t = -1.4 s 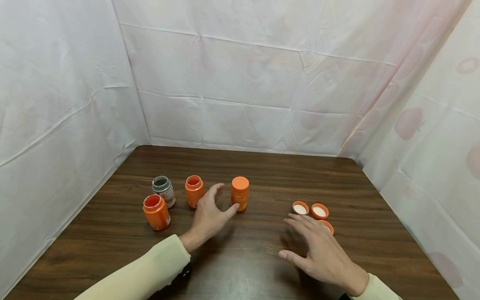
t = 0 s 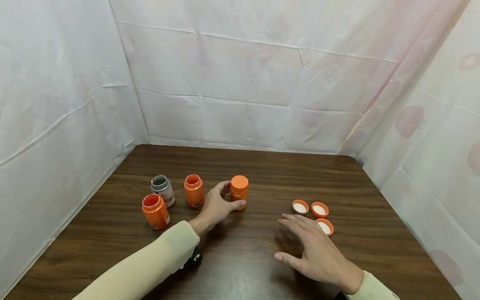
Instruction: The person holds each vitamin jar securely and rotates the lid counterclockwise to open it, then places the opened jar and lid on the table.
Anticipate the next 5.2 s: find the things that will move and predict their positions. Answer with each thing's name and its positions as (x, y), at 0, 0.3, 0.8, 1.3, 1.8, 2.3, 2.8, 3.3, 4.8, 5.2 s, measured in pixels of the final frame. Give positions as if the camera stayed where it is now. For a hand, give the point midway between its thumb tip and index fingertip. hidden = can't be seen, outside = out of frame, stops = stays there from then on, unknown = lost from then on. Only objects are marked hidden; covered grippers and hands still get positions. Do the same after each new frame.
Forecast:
orange vitamin jar: (239, 196) (239, 196) (239, 196) (238, 195) (240, 200) (242, 205) (243, 210) (243, 216) (247, 226) (248, 229)
orange jar lid: (239, 182) (239, 182) (239, 182) (239, 181) (242, 185) (245, 190) (248, 195) (252, 201) (261, 219) (262, 223)
left hand: (237, 192) (238, 191) (239, 193) (239, 191) (241, 196) (243, 202) (245, 207) (247, 212) (253, 230) (255, 234)
right hand: (276, 241) (275, 241) (273, 242) (273, 241) (272, 240) (272, 239) (272, 238) (273, 235) (268, 229) (266, 228)

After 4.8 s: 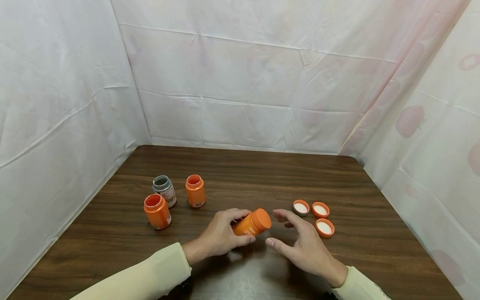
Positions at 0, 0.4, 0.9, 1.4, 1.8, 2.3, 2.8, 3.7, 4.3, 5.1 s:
left hand: (254, 229) (256, 234) (256, 237) stops

